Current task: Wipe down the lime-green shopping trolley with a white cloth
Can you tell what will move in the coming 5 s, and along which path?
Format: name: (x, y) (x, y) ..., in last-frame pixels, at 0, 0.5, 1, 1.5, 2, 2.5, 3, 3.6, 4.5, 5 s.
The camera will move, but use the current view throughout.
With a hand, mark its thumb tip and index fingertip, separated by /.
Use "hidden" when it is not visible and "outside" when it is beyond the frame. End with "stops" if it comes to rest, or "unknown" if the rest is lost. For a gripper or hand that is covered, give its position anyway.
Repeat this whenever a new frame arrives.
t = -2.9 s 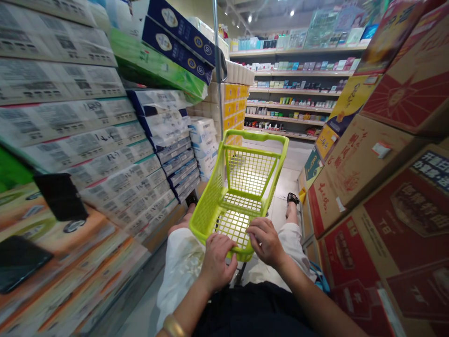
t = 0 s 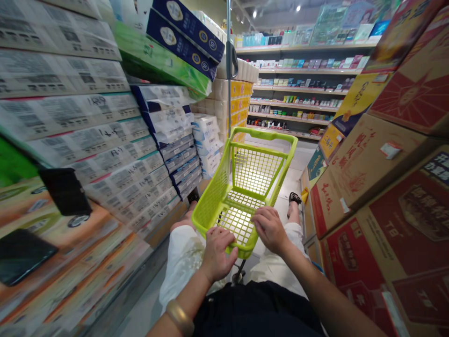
lime-green shopping trolley: (247, 190) (253, 192) (256, 189) (259, 188) (258, 188) stops
small white cloth: hidden hidden (252, 220) (255, 216) (258, 213) (256, 213) (253, 213) (252, 215) (252, 217) (245, 222)
left hand: (238, 249)/(235, 250) (228, 238)/(228, 248) (235, 237)/(238, 221) (235, 245)/(241, 232) (233, 244)/(239, 231) (231, 244)/(237, 231) (231, 244)/(237, 232) (231, 245)/(236, 233) (227, 246)/(233, 234) (227, 246)/(232, 234)
right hand: (256, 222)/(250, 223) (255, 223)/(249, 225) (250, 219)/(245, 218) (251, 214)/(247, 212) (254, 213)/(249, 210) (253, 216)/(246, 212) (252, 214)/(246, 213) (250, 217)/(245, 216) (252, 218)/(246, 214) (246, 223)/(240, 218)

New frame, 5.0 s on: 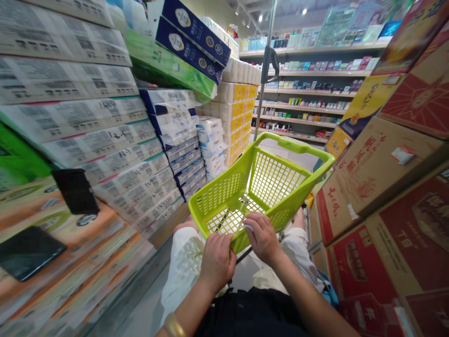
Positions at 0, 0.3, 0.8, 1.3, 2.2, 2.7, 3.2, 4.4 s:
small white cloth: (248, 227) (249, 226) (249, 223) hidden hidden hidden (260, 207) hidden
left hand: (229, 250)/(235, 238) (231, 249)/(236, 238) (231, 248)/(236, 238) (229, 243)/(233, 236) (224, 235)/(227, 231) (237, 234)/(238, 208) (239, 237)/(244, 213) (235, 241)/(239, 217)
right hand: (249, 227)/(243, 222) (249, 227)/(242, 221) (248, 222)/(243, 221) (252, 216)/(248, 214) (262, 207)/(257, 204) (241, 218)/(236, 212) (260, 208)/(255, 203) (247, 218)/(241, 212)

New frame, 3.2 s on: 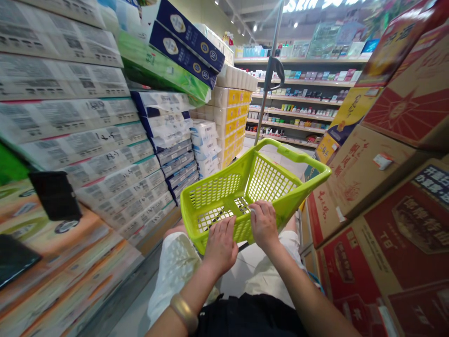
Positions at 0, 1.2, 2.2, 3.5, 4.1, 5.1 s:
lime-green shopping trolley: (250, 197) (249, 197) (248, 198) (245, 198) (243, 200) (239, 203)
small white cloth: (253, 212) hidden (251, 213) hidden hidden (283, 201)
left hand: (232, 242)/(236, 218) (227, 246)/(231, 222) (226, 246)/(230, 222) (219, 240)/(223, 221) (227, 239)/(229, 213) (229, 243)/(236, 220)
right hand: (253, 212)/(248, 207) (240, 222)/(233, 216) (251, 216)/(246, 209) (250, 213)/(244, 210) (255, 213)/(250, 208) (280, 203)/(276, 196)

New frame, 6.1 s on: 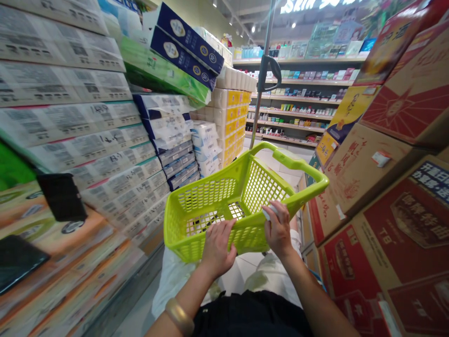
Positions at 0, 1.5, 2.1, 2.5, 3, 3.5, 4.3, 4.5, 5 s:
small white cloth: (267, 213) (239, 230) (259, 222) (245, 229) (244, 231) (275, 221) (269, 233) (273, 225) (266, 214)
right hand: (270, 219)/(262, 208) (245, 231)/(235, 228) (263, 224)/(255, 220) (253, 233)/(244, 231) (249, 234)/(240, 230) (272, 221)/(270, 216) (270, 235)/(265, 228) (273, 229)/(268, 224) (269, 214)/(261, 210)

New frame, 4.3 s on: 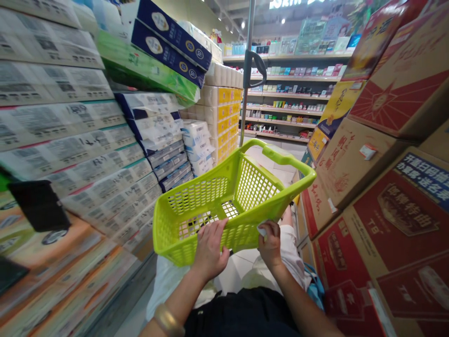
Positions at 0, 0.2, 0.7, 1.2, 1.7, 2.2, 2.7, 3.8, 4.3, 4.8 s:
lime-green shopping trolley: (231, 202) (230, 202) (230, 202) (234, 201) (234, 200) (233, 199) (234, 198) (239, 192) stops
small white cloth: (263, 230) (266, 222) (259, 212) (265, 206) (273, 199) (284, 194) (308, 190) (281, 213) (306, 206) (282, 221)
left hand: (221, 247)/(228, 221) (221, 247)/(227, 221) (221, 247)/(228, 221) (228, 244)/(234, 218) (227, 241)/(233, 217) (219, 236)/(226, 217) (216, 232)/(222, 214) (270, 228)/(273, 196) (262, 230)/(265, 208) (244, 231)/(249, 214)
right hand: (264, 231)/(259, 226) (266, 227)/(261, 221) (262, 212)/(254, 208) (266, 208)/(260, 202) (274, 202)/(269, 195) (286, 196)/(280, 191) (306, 192)/(302, 187) (281, 215)/(276, 204) (300, 210)/(297, 201) (280, 227)/(275, 214)

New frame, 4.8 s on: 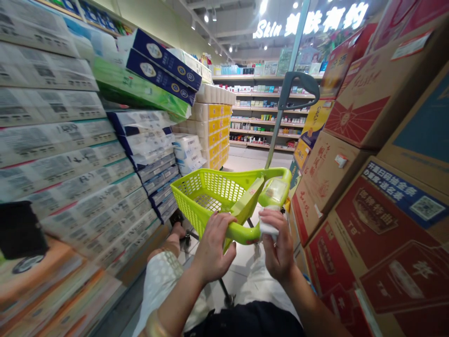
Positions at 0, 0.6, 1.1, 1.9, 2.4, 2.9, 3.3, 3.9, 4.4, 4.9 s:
lime-green shopping trolley: (226, 202) (223, 205) (221, 206) (219, 206) stops
small white cloth: (269, 228) (261, 227) (258, 200) (253, 191) (247, 195) (240, 199) (246, 194) (238, 211) (243, 214) (257, 213)
left hand: (235, 242)/(239, 224) (249, 245)/(249, 218) (250, 237)/(241, 232) (247, 240)/(236, 240) (243, 241)/(234, 240) (240, 244)/(232, 243) stops
right hand: (267, 234)/(262, 222) (263, 232)/(256, 221) (259, 207)/(250, 195) (248, 191)/(245, 195) (243, 193)/(246, 202) (239, 198)/(239, 204) (242, 195)/(239, 201) (238, 212)/(229, 211) (244, 215)/(234, 211) (262, 214)/(252, 208)

